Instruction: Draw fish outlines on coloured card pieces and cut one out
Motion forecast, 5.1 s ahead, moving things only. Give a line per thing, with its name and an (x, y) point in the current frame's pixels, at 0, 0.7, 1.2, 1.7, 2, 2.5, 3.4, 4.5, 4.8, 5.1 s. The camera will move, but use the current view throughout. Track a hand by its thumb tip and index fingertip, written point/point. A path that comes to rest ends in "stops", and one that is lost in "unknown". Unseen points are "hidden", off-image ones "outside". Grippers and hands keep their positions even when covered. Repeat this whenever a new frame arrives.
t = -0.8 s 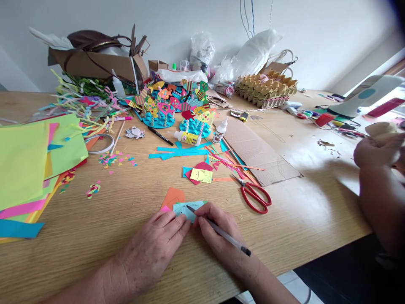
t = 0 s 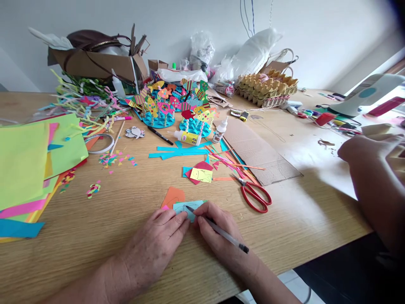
grey ballpoint pen with black ends: (217, 229) (216, 228) (216, 228) (229, 222) (221, 213) stops
right hand: (201, 219)/(196, 222) (200, 219)/(195, 222) (201, 220)/(195, 222) (210, 216)/(203, 217) (202, 210)/(202, 211) stops

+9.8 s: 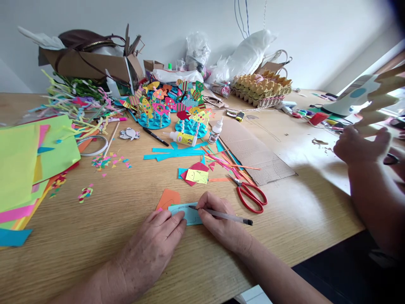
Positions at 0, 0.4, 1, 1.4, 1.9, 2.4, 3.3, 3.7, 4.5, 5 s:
grey ballpoint pen with black ends: (221, 215) (223, 215) (222, 214) (222, 214) (223, 214) (228, 214) (218, 240) (217, 240) (224, 241) (228, 241)
left hand: (177, 231)/(187, 223) (177, 231)/(187, 223) (176, 231)/(188, 223) (175, 231)/(188, 223) (174, 231)/(188, 223) (176, 228)/(186, 223) (170, 224)/(180, 231) stops
right hand: (202, 210)/(202, 213) (205, 210)/(204, 214) (204, 212)/(203, 214) (205, 212)/(204, 214) (205, 212)/(204, 213) (208, 210)/(208, 212) (197, 231)/(196, 235) (197, 232)/(195, 236) (203, 230)/(201, 235) (208, 230)/(205, 234)

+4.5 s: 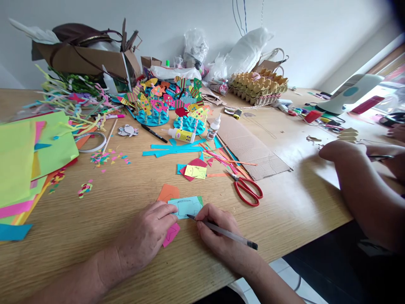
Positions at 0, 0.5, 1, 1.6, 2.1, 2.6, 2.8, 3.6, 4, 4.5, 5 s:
grey ballpoint pen with black ends: (222, 231) (225, 231) (229, 230) (235, 224) (223, 234) (217, 234) stops
right hand: (202, 222)/(200, 227) (206, 223)/(204, 226) (209, 222)/(208, 226) (212, 218)/(213, 222) (201, 224)/(200, 229) (198, 226)/(196, 230) (198, 226)/(195, 229) (200, 226)/(196, 230) stops

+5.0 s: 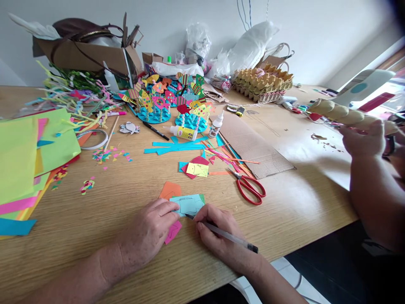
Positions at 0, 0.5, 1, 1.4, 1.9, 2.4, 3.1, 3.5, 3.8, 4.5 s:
left hand: (171, 216)/(180, 223) (170, 216)/(180, 223) (177, 219)/(185, 222) (180, 221)/(185, 221) (181, 221)/(184, 221) (179, 221)/(185, 221) (178, 221)/(186, 220) (178, 222)/(188, 220) (178, 222)/(188, 219) (176, 221)/(190, 217)

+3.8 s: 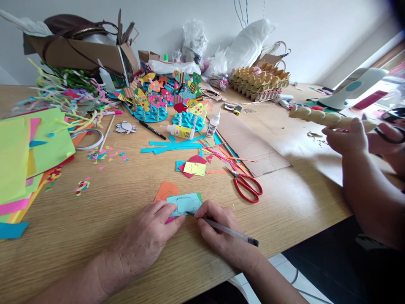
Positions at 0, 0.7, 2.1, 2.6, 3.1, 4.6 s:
grey ballpoint pen with black ends: (222, 228) (223, 228) (226, 227) (224, 226) (226, 226) (229, 221)
right hand: (203, 220)/(200, 224) (205, 221)/(201, 224) (207, 219)/(203, 222) (207, 220)/(203, 222) (208, 219)/(204, 223) (208, 205)/(200, 204)

